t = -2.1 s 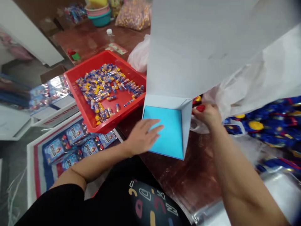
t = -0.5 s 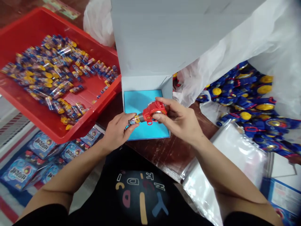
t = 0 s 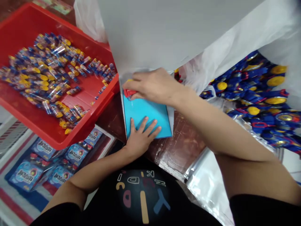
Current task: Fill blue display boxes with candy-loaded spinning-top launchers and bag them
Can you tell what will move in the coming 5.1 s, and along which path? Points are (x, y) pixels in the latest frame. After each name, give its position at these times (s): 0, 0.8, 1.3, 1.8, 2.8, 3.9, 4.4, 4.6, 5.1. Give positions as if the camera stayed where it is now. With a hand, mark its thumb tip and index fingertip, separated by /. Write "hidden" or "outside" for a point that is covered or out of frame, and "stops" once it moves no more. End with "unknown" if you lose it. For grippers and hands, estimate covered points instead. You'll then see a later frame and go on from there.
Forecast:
red spinning-top launcher: hidden hidden hidden (183, 95) (171, 139) (136, 109) (133, 105) stops

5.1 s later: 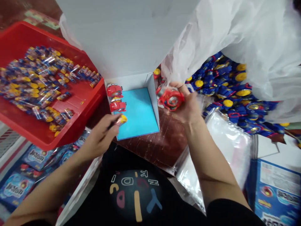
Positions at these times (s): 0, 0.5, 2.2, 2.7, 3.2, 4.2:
red spinning-top launcher: (171, 99) (150, 129) (122, 118) stops
red spinning-top launcher: hidden hidden (159, 70) (158, 73) (161, 110) (143, 141)
yellow-capped candy tube: (119, 121) (131, 132) hidden hidden hidden hidden
yellow-capped candy tube: hidden hidden (70, 107) (115, 121) (114, 129) (121, 143)
left hand: (117, 128)/(121, 116) (132, 136)/(135, 128) (78, 109)/(75, 107) (118, 124)/(116, 108) (121, 132)/(124, 121) (123, 149)/(125, 138)
right hand: (180, 96)/(166, 88) (140, 135)/(143, 127) (156, 79)/(152, 76) (152, 76)/(154, 67) (151, 120)/(151, 97) (135, 141)/(136, 139)

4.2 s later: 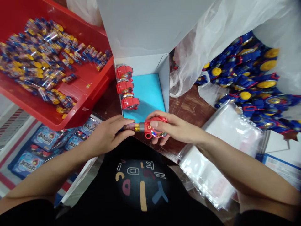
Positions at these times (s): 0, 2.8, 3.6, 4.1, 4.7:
red spinning-top launcher: (154, 127) (134, 122) stops
red spinning-top launcher: hidden hidden (194, 112) (181, 123) (184, 125)
yellow-capped candy tube: hidden (69, 81) (140, 96) (154, 118) (150, 118)
left hand: (134, 133)/(136, 123) (81, 89)/(76, 83) (148, 107)/(146, 92) (160, 124)/(147, 115) (150, 124)/(157, 113)
right hand: (147, 125)/(146, 125) (162, 52)/(169, 44) (180, 123)/(184, 103) (170, 135)/(170, 121) (175, 157)/(187, 99)

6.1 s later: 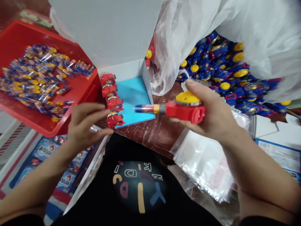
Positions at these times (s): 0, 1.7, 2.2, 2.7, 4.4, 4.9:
red spinning-top launcher: hidden (172, 68) (155, 99) hidden (148, 97) (148, 97)
yellow-capped candy tube: hidden hidden (127, 102) (125, 94) hidden hidden

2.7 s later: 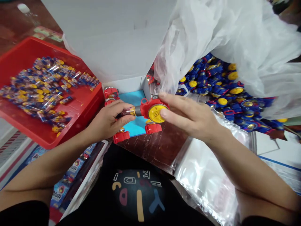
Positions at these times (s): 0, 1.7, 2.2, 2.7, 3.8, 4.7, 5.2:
blue spinning-top launcher: hidden (183, 87) (182, 90) (188, 99) (144, 90) (128, 90) (128, 90)
yellow-capped candy tube: hidden hidden (81, 94) (88, 99) (124, 101) hidden hidden
left hand: (133, 116)/(133, 112) (77, 105)/(75, 106) (84, 98)/(81, 96) (91, 106)/(93, 97) (120, 107)/(123, 92) unknown

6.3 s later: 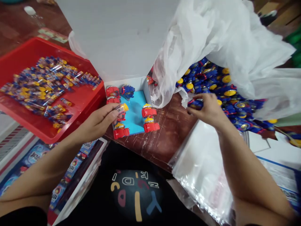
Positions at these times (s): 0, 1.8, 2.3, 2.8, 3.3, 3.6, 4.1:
blue spinning-top launcher: (196, 104) (131, 103) (131, 100) stops
blue spinning-top launcher: hidden hidden hidden (192, 104) (167, 116) (157, 109) (153, 107)
yellow-capped candy tube: hidden hidden hidden (133, 110) (136, 126) (132, 117) (130, 116)
left hand: (121, 110)/(126, 108) (112, 89)/(116, 84) unknown
right hand: (185, 109)/(192, 99) (129, 109)/(121, 103) unknown

